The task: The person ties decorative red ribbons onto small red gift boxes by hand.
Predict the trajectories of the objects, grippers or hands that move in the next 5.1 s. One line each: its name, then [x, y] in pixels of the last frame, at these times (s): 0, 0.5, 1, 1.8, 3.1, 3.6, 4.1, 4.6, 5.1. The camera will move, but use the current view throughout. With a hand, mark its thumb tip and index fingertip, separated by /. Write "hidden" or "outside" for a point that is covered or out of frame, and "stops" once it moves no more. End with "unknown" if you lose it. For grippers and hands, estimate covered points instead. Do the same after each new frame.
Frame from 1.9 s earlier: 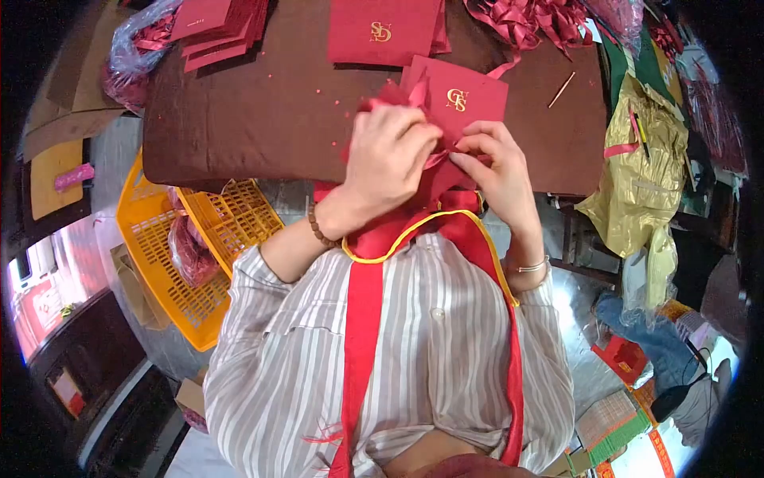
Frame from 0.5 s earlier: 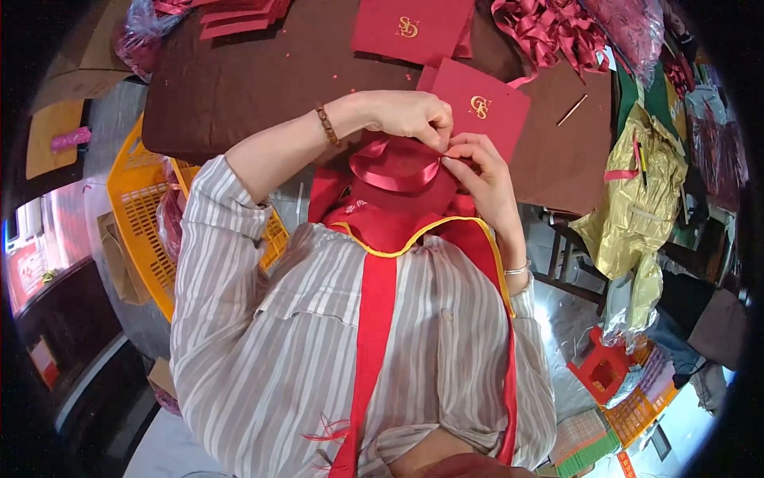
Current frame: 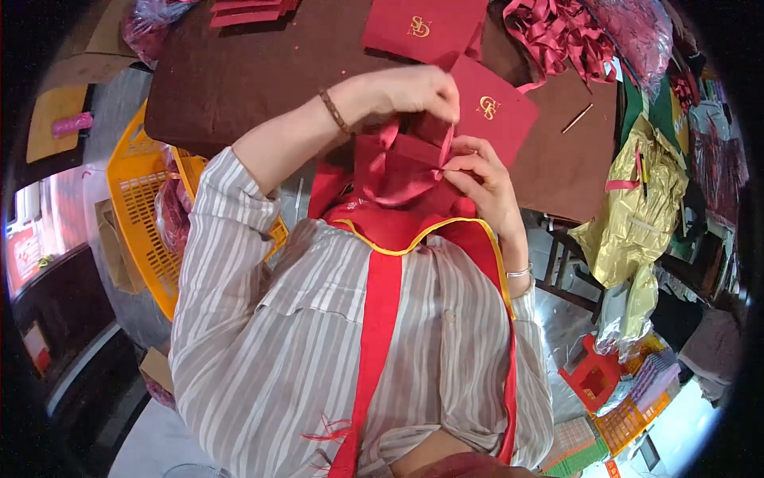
red paper gift bag with gold logo: [401, 177] [402, 174] [414, 157] [389, 157] [463, 137] [464, 151] [454, 150] [427, 157] [458, 159]
red satin ribbon: [414, 188] [444, 145] [454, 124] [425, 118] [502, 96] [499, 117] [495, 111] [492, 105] [486, 95]
red satin ribbon: [532, 84] [532, 84] [532, 84] [532, 84] [532, 84] [532, 84] [532, 84] [532, 84] [575, 70]
left hand: [451, 126]/[448, 123] [489, 26]/[491, 24] [417, 71]/[436, 91] [383, 36]/[389, 30] [433, 127]/[435, 89] [430, 135]/[430, 96] [423, 141]/[421, 104] [490, 83]/[484, 72] [574, 67]/[568, 70]
right hand: [451, 171]/[449, 160] [450, 168]/[447, 162] [485, 145]/[484, 137] [438, 166]/[453, 140] [504, 150]/[500, 126] [491, 159]/[501, 144] [484, 133]/[499, 108] [450, 152]/[473, 120] [520, 137]/[501, 116]

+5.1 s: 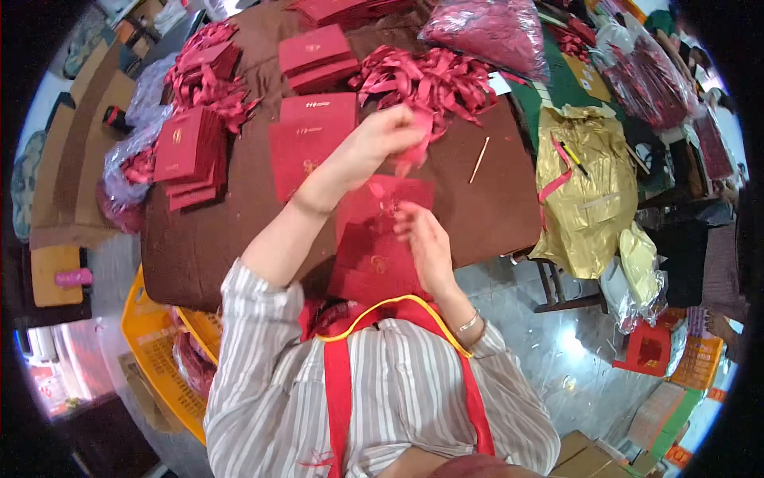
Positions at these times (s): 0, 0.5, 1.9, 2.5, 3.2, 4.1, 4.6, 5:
red paper gift bag with gold logo: [376, 263] [373, 270] [373, 270] [373, 270] [362, 272] [378, 274] [375, 280] [367, 280]
red satin ribbon: [414, 143] [384, 223] [338, 209] [311, 210] [274, 280] [286, 279] [290, 278] [284, 282]
left hand: [417, 137]/[418, 141] [303, 248]/[305, 248] [237, 219]/[240, 208] [231, 211]/[237, 198] [340, 245]/[343, 241] [350, 252]/[351, 245] [346, 267]/[349, 260] [345, 257]/[339, 256]
right hand: [409, 222]/[393, 211] [449, 182]/[424, 181] [437, 195]/[437, 182] [437, 209]/[437, 202] [379, 253]/[383, 237] [374, 249]/[369, 240] [366, 262]/[358, 250] [363, 256]/[354, 246]

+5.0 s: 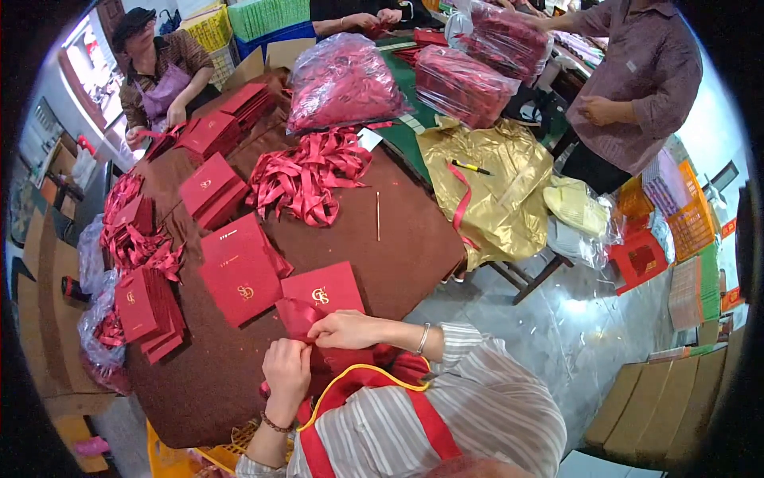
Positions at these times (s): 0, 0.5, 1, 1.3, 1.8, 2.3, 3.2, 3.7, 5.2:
red paper gift bag with gold logo: [334, 360] [328, 352] [327, 357] [329, 354] [322, 349] [306, 351] [302, 356] [310, 327] [336, 356]
red satin ribbon: [296, 313] [296, 313] [279, 313] [285, 317] [268, 324] [257, 319] [252, 325] [272, 293] [279, 324]
red satin ribbon: [266, 388] [299, 353] [295, 359] [299, 356] [291, 341] [277, 367] [273, 373] [276, 327] [277, 363]
left hand: [307, 348]/[302, 349] [303, 352]/[298, 351] [292, 347]/[291, 340] [296, 346]/[294, 343] [282, 337]/[281, 337] [276, 329]/[278, 327] [267, 327]/[268, 324] [269, 357]/[262, 352] [323, 346]/[319, 351]
right hand: [322, 342]/[312, 336] [316, 343]/[307, 343] [312, 344]/[306, 342] [315, 341]/[313, 339] [323, 288]/[315, 286] [324, 312]/[315, 301] [323, 334]/[322, 321] [323, 293]/[326, 293] [339, 340]/[334, 331]

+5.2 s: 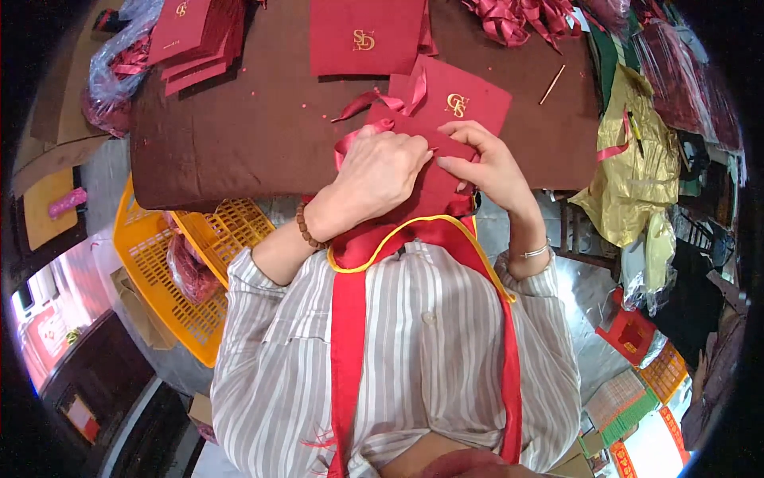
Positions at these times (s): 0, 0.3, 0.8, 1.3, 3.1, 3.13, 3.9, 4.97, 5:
red paper gift bag with gold logo: [430, 177] [432, 174] [416, 157] [409, 159] [386, 170] [382, 173] [379, 178] [373, 200] [375, 202]
red satin ribbon: [349, 141] [346, 139] [365, 117] [365, 108] [352, 164] [350, 166] [349, 174] [396, 203] [399, 203]
left hand: [426, 156]/[412, 157] [427, 148]/[413, 151] [401, 157]/[393, 159] [403, 153]/[391, 153] [403, 133]/[396, 141] [405, 131]/[397, 139] [395, 143]/[387, 150] [429, 98]/[413, 111] [434, 89]/[419, 103]
right hand: [445, 161]/[443, 147] [445, 156]/[442, 139] [421, 159]/[421, 137] [421, 153]/[420, 131] [397, 166]/[408, 144] [399, 163]/[409, 142] [390, 169]/[403, 151] [417, 202]/[414, 183] [417, 200]/[415, 182]

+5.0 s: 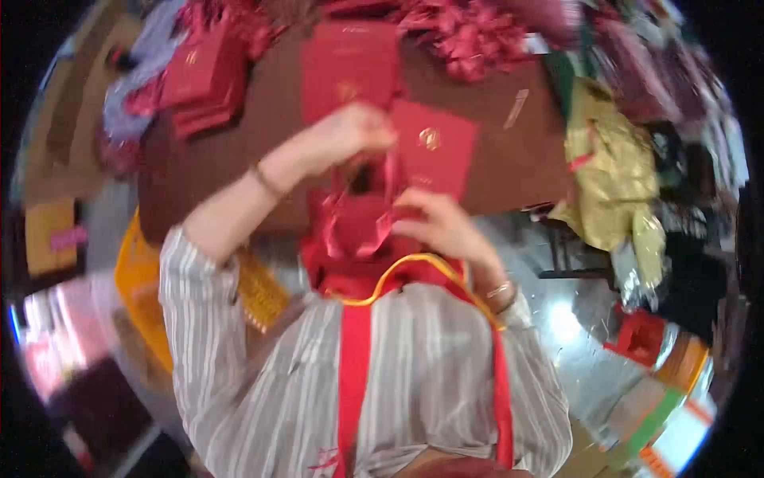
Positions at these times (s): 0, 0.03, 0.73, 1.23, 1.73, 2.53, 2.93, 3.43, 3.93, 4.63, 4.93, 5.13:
red paper gift bag with gold logo: [356, 233] [357, 234] [374, 208] [351, 204] [371, 210] [361, 194] [396, 182] [412, 201] [405, 173] [394, 166] [383, 180] [373, 183]
red satin ribbon: hidden hidden [364, 144] [356, 133] [377, 125] hidden hidden hidden hidden hidden hidden hidden
red satin ribbon: [376, 233] [379, 232] [397, 181] [380, 183] [400, 189] [383, 173] [421, 158] [444, 193] [460, 190] [438, 136] [421, 146] [414, 150]
left hand: [390, 140]/[380, 154] [393, 131]/[383, 145] [353, 105]/[352, 129] [338, 104]/[344, 121] [368, 142]/[354, 146] [341, 98]/[355, 98] [360, 174]/[375, 149] [376, 183]/[397, 163] [366, 162]/[377, 142] [352, 177]/[347, 154] [340, 193]/[336, 168] [331, 197]/[327, 171]
right hand: [394, 229]/[389, 214] [393, 227]/[390, 213] [417, 197]/[418, 187] [395, 214]/[400, 199] [418, 214]/[425, 201] [404, 206]/[412, 190] [448, 171]/[460, 150] [456, 198]/[439, 190] [480, 195]/[475, 194] [490, 119]/[488, 109] [477, 127]/[474, 114] [468, 133]/[464, 121]

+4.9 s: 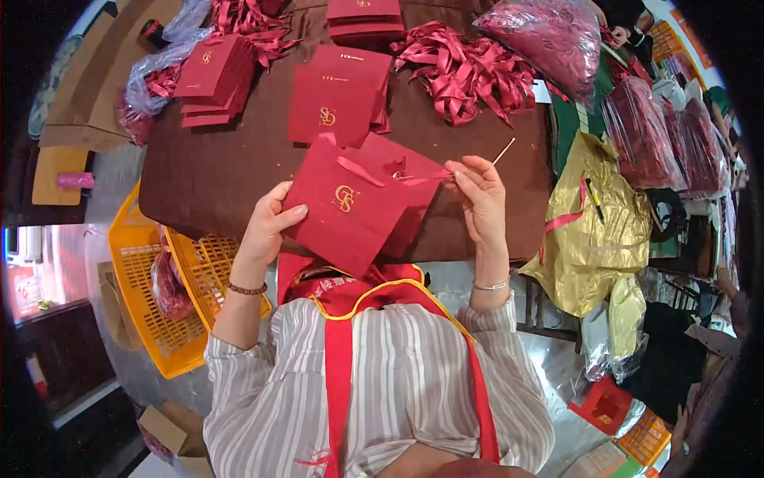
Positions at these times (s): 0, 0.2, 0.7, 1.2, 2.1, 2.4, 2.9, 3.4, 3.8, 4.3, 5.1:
red paper gift bag with gold logo: [344, 207] [335, 207] [312, 236] [243, 175] [211, 62] stops
red satin ribbon: [400, 179] [392, 182] [375, 216] [248, 136] [214, 43] hidden hidden hidden hidden hidden hidden
red satin ribbon: hidden hidden hidden hidden hidden hidden hidden [436, 113] [472, 96] [335, 167] [329, 206]
left hand: [305, 208]/[310, 182] [295, 209]/[301, 183] [281, 232]/[290, 211] [215, 192]/[218, 172] [224, 67]/[222, 53] [238, 65]/[230, 52] [357, 174]/[358, 160] [348, 200]/[355, 190] [371, 171]/[380, 163] [335, 118]/[376, 118] [337, 154]/[346, 149]
right hand: [462, 173]/[464, 158] [450, 176]/[451, 163] [447, 204]/[452, 198] [460, 200]/[459, 187] [345, 324]/[336, 321] [466, 222]/[465, 214] [449, 189]/[455, 175] [433, 127]/[438, 119] [492, 85]/[483, 75] [340, 212]/[323, 227] [427, 171]/[444, 157]

